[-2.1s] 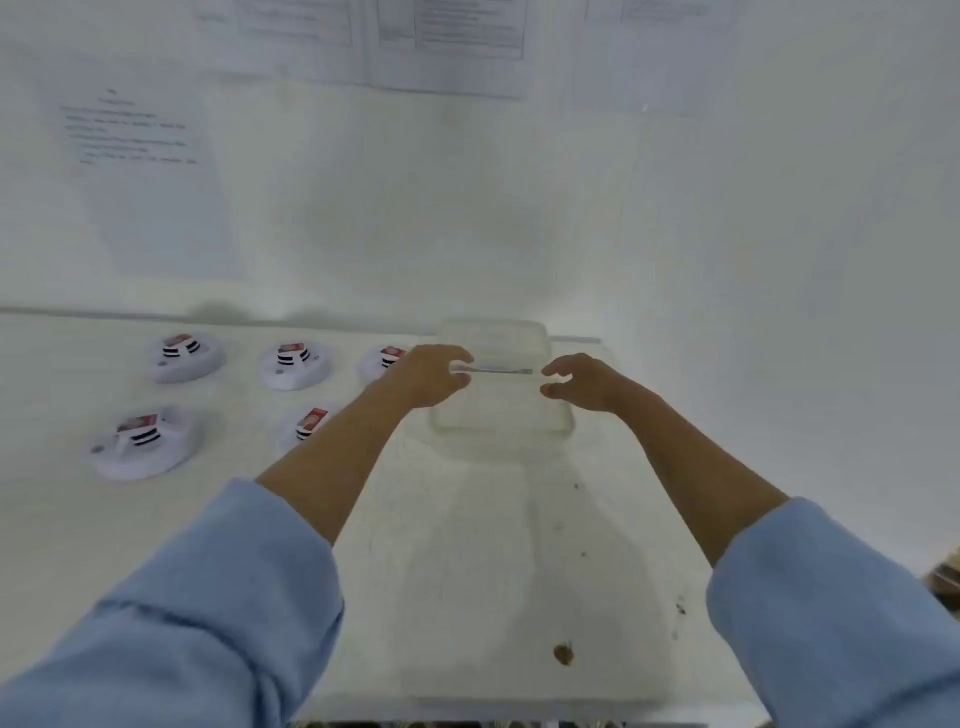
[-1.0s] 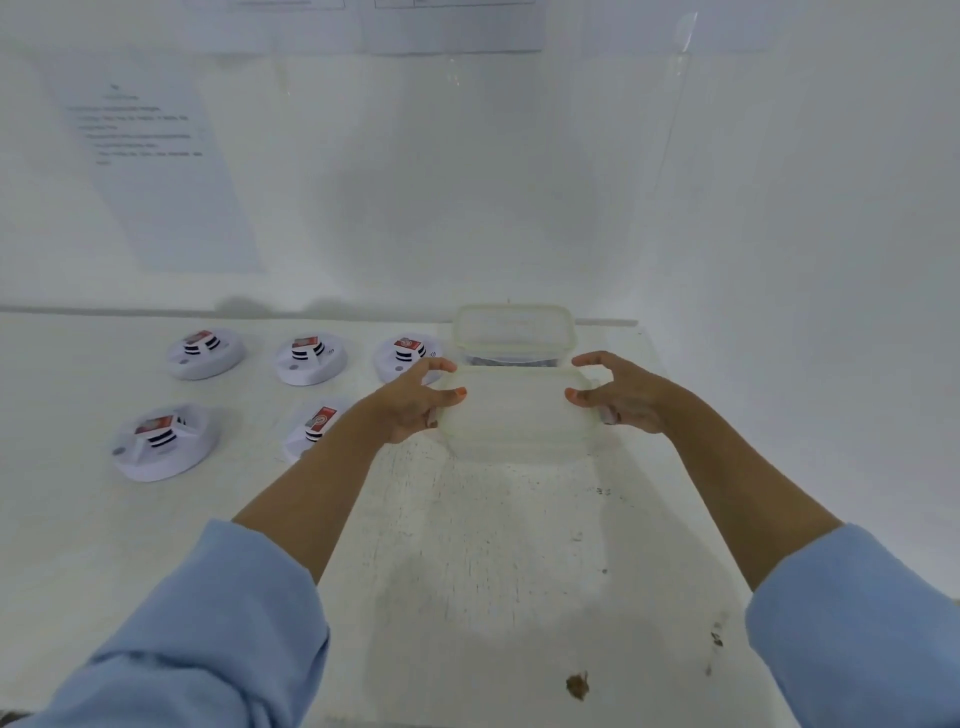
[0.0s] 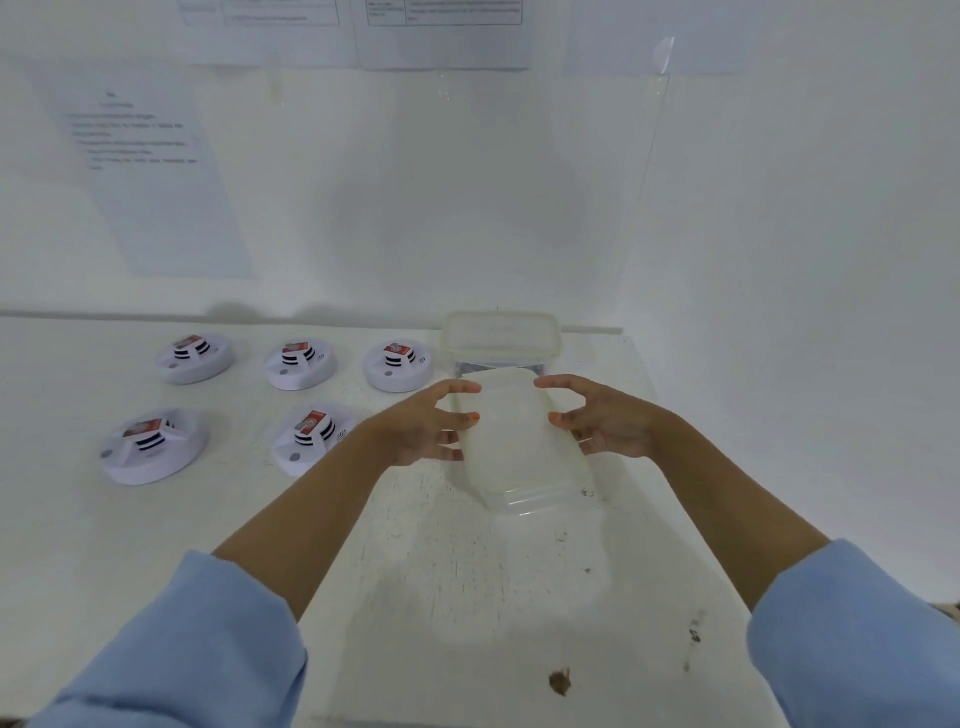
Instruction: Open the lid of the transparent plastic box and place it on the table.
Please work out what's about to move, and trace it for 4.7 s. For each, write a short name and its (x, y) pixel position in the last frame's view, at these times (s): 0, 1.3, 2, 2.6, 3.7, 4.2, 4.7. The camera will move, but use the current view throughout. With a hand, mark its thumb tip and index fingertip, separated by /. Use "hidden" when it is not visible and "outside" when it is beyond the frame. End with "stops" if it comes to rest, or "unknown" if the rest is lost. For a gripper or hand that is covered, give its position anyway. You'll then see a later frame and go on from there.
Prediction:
large clear lid with green rim: (521, 432) (496, 419) (509, 398) (513, 413) (515, 533) stops
large clear plastic box: (522, 453) (496, 437) (509, 419) stops
left hand: (480, 421)/(485, 394) (467, 388)/(439, 350) (457, 397)/(455, 370) (430, 410)/(439, 374) (439, 366)/(439, 348) (459, 331)/(457, 318) (457, 331)/(463, 325)
right hand: (549, 422)/(531, 389) (516, 378)/(524, 349) (564, 385)/(562, 369) (593, 430)/(580, 386) (573, 365)/(565, 344) (540, 341)/(536, 319) (543, 342)/(539, 321)

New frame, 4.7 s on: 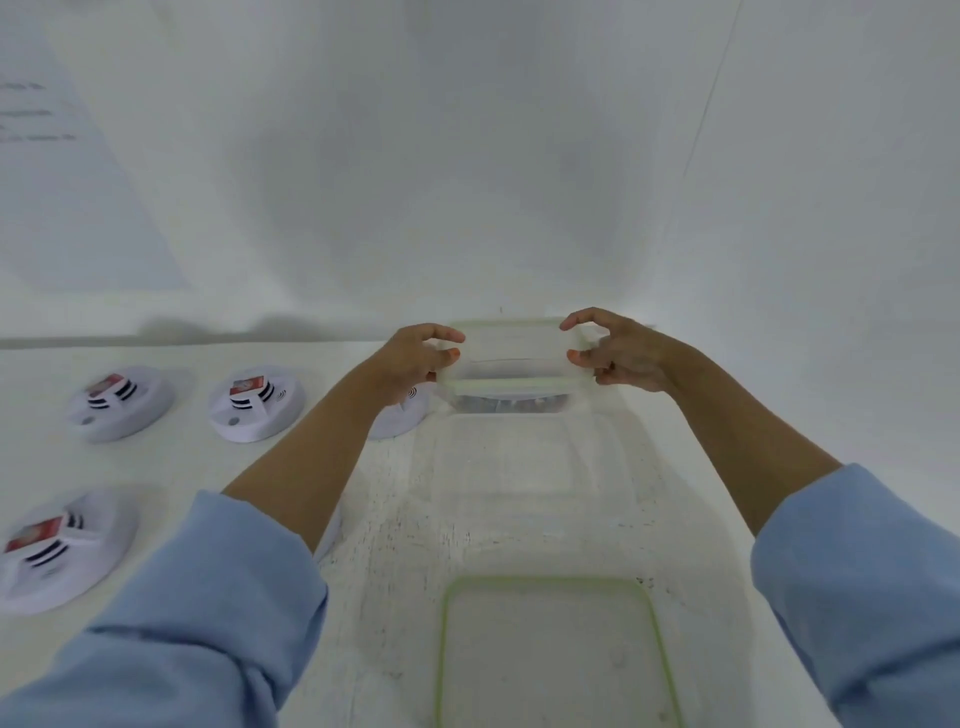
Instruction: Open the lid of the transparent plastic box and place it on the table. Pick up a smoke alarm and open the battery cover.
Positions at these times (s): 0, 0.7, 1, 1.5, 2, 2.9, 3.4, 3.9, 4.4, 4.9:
small clear lid with green rim: (511, 353) (518, 351) (520, 349) (519, 349) (520, 348) (519, 311) (562, 505) (551, 662) stops
clear plastic box of batteries: (511, 390) (518, 377) (523, 373) (522, 373) (521, 372) (509, 374) stops
round white smoke alarm: (327, 533) (327, 533) (327, 533) (327, 533) (327, 533) (327, 533) (327, 533) (327, 533) (327, 533) (288, 515)
left hand: (456, 353)/(463, 342) (480, 357)/(443, 331) (488, 348)/(478, 318) (491, 350)/(481, 321) (483, 321)/(433, 278) (440, 334)/(448, 257) (427, 519)/(447, 490) (403, 662)/(459, 686) (308, 580)/(312, 530) (265, 586)/(281, 459)
right hand: (567, 362)/(560, 335) (547, 325)/(536, 307) (538, 332)/(527, 307) (534, 339)/(519, 301) (537, 330)/(555, 279) (598, 314)/(588, 252) (685, 524)/(675, 492) (680, 669)/(630, 683) (550, 592)/(514, 524) (280, 590)/(326, 461)

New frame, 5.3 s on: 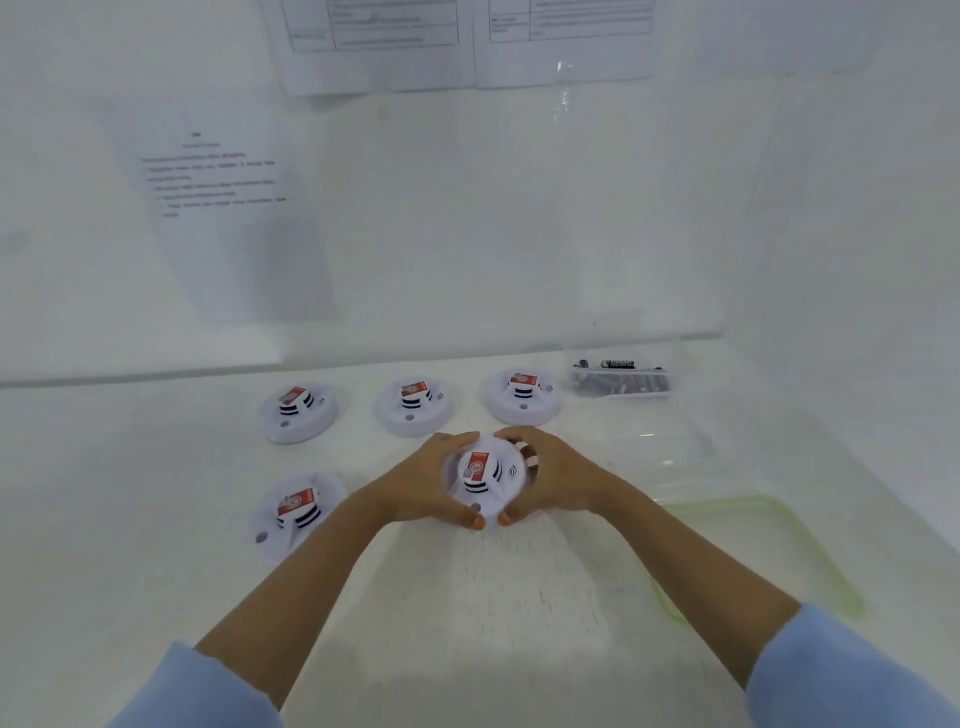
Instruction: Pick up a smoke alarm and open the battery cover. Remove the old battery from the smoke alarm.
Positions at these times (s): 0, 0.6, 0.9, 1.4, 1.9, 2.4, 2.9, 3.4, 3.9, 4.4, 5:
round white smoke alarm: (485, 476) (616, 364) (656, 373) (641, 386) (624, 382) (619, 387) (624, 385) (610, 400) (602, 416) (593, 397) (569, 384)
white plastic battery cover: hidden (621, 360) (647, 371) (631, 385) (619, 379) (616, 385) (653, 394) (691, 546) (699, 554) stops
blue and yellow battery: hidden hidden hidden hidden hidden hidden hidden (631, 398) (625, 413) (614, 392) (594, 385)
blue and yellow battery: hidden hidden hidden hidden hidden hidden hidden (606, 397) (605, 406) (596, 391) (581, 387)
left hand: (488, 523)/(475, 431) (644, 433)/(612, 341) (678, 440)/(636, 332) (661, 445)/(619, 348) (640, 439)/(608, 346) (635, 443)/(604, 351) (654, 439)/(602, 349) (629, 461)/(594, 360) (629, 484)/(585, 375) (623, 451)/(580, 361) (589, 438)/(555, 351)
right hand: (497, 518)/(489, 444) (644, 372)/(612, 356) (665, 378)/(658, 355) (652, 408)/(645, 331) (645, 414)/(618, 352) (642, 418)/(609, 353) (691, 424)/(655, 364) (746, 576)/(677, 514) (623, 433)/(602, 386) (612, 409)/(602, 400) (591, 406)/(575, 371)

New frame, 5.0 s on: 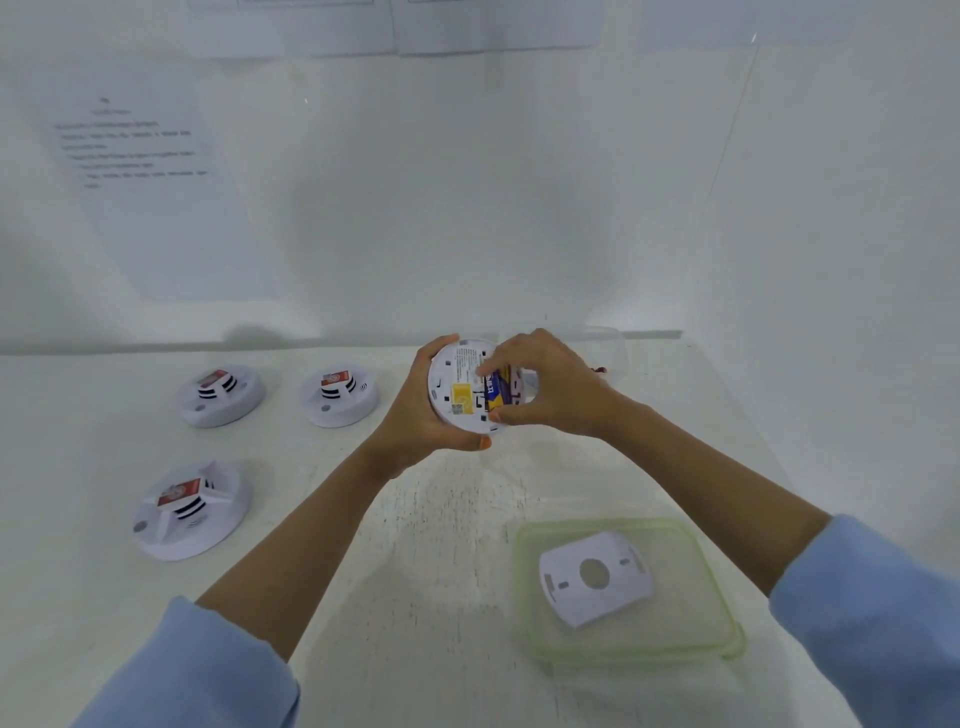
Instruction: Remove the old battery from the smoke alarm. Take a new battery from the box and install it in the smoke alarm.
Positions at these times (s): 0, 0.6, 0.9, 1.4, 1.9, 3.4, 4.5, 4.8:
round white smoke alarm: (473, 386) (468, 383) (475, 388) (492, 379) (497, 372) (469, 329) (478, 344) (479, 348)
blue and yellow battery: (494, 389) (544, 433) (611, 461) stops
blue and yellow battery: (507, 386) (495, 385) (502, 390) (517, 374) (521, 362) (636, 458) stops
left hand: (486, 445)/(465, 349) (477, 443)/(459, 343) (485, 447)/(466, 347) (507, 437)/(482, 337) (510, 428)/(485, 331) (488, 374)/(453, 294) (491, 404)/(473, 307) (488, 406)/(472, 309)
right hand: (490, 411)/(479, 373) (540, 461)/(542, 435) (527, 429)/(530, 418) (503, 380)/(518, 361) (511, 365)/(527, 352) (515, 374)/(519, 369) (498, 365)/(491, 330) (499, 365)/(489, 297)

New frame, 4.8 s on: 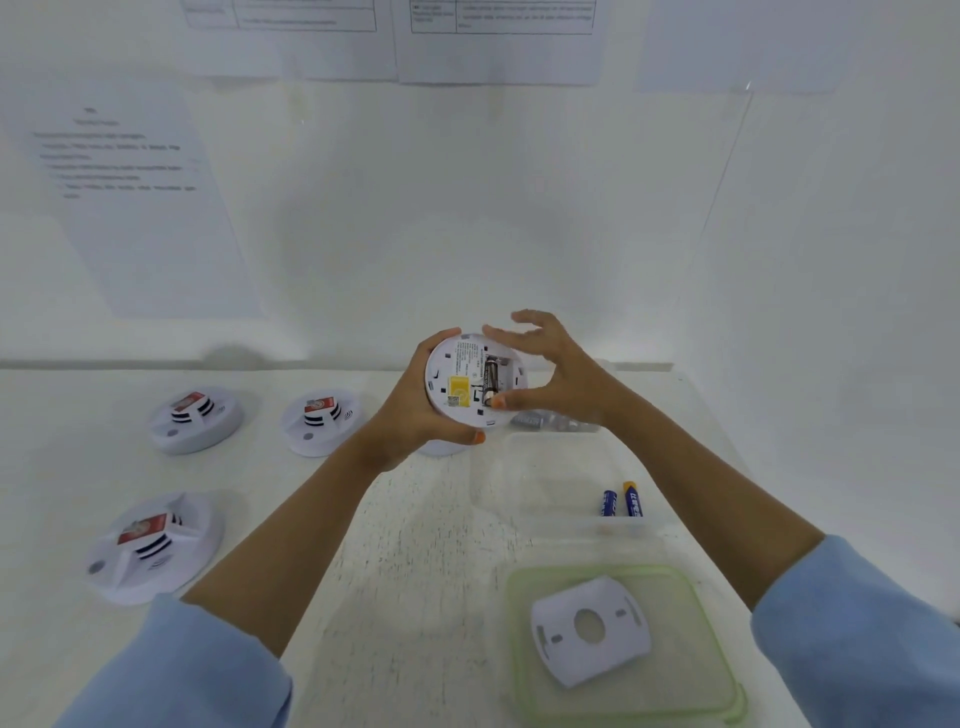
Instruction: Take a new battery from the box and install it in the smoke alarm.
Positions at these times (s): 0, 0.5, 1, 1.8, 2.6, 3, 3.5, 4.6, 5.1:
round white smoke alarm: (473, 381) (479, 376) (459, 358) (465, 372) (461, 371) (478, 376) (470, 366) (492, 481) (481, 508)
white plastic battery cover: (590, 629) (590, 629) (590, 629) (590, 629) (590, 629) (590, 629) (590, 629) (580, 610) (591, 575)
black battery: (490, 375) (495, 372) (471, 357) (477, 370) (473, 370) (490, 375) (485, 362) (511, 481) (501, 509)
dark blue and red battery: hidden hidden hidden (516, 390) (515, 339) (504, 367) (499, 364) (527, 485) (519, 513)
left hand: (481, 443)/(466, 340) (488, 436)/(474, 337) (472, 410)/(452, 322) (474, 421)/(455, 337) (470, 422)/(452, 338) (488, 429)/(471, 342) (492, 427)/(459, 333) (502, 564)/(481, 427) (501, 606)/(471, 448)
right hand: (493, 399)/(484, 329) (497, 405)/(478, 338) (516, 362)/(508, 346) (512, 399)/(514, 395) (530, 343)/(526, 334) (503, 355)/(502, 328) (498, 355)/(493, 330) (610, 652)/(565, 570) (613, 642)/(581, 556)

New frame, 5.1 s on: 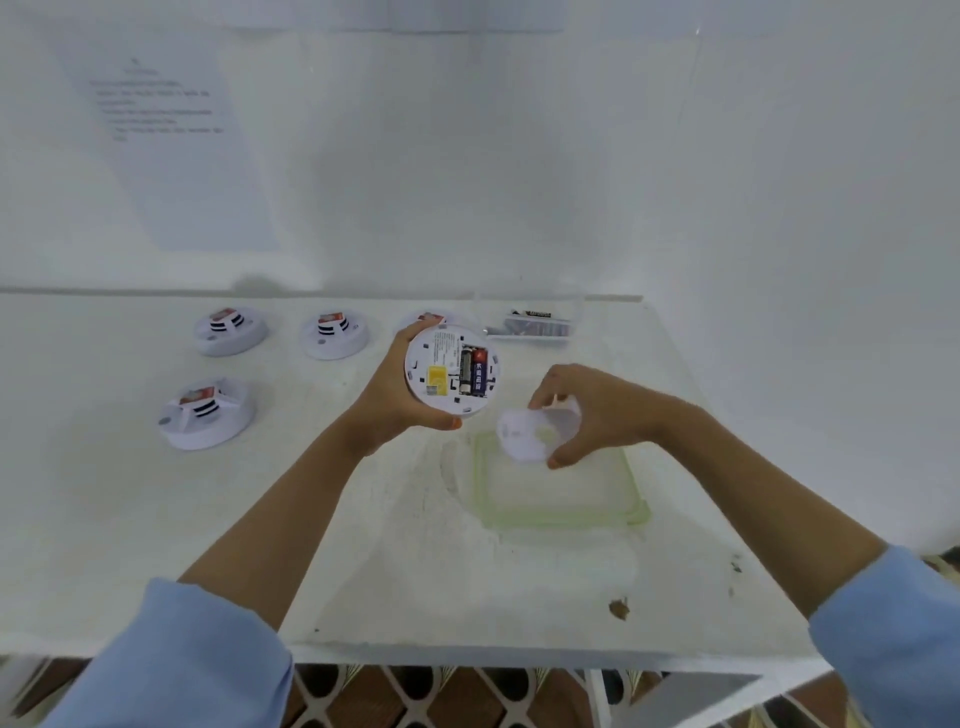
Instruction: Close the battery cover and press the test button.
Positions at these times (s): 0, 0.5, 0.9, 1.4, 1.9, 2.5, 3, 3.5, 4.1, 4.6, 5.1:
round white smoke alarm: (451, 368) (474, 342) (480, 337) (480, 334) (480, 341) (483, 331) (473, 338) (380, 376) (358, 391) stops
white plastic battery cover: (540, 431) (487, 338) (486, 336) (487, 332) (485, 340) (487, 330) hidden hidden hidden hidden hidden
left hand: (462, 429)/(447, 329) (484, 398)/(470, 305) (482, 392)/(474, 302) (486, 389)/(476, 298) (494, 399)/(472, 308) (500, 385)/(475, 297) (501, 388)/(460, 272) (367, 405)/(366, 352) (349, 422)/(348, 361) stops
right hand: (547, 463)/(530, 411) (477, 370)/(476, 309) (479, 362)/(473, 304) (479, 358)/(472, 305) (477, 360)/(475, 308) (475, 345)/(475, 292) (451, 346)/(475, 298) (393, 373)/(410, 346) (341, 414)/(381, 362) (357, 416)/(392, 372) (358, 417)/(394, 369)

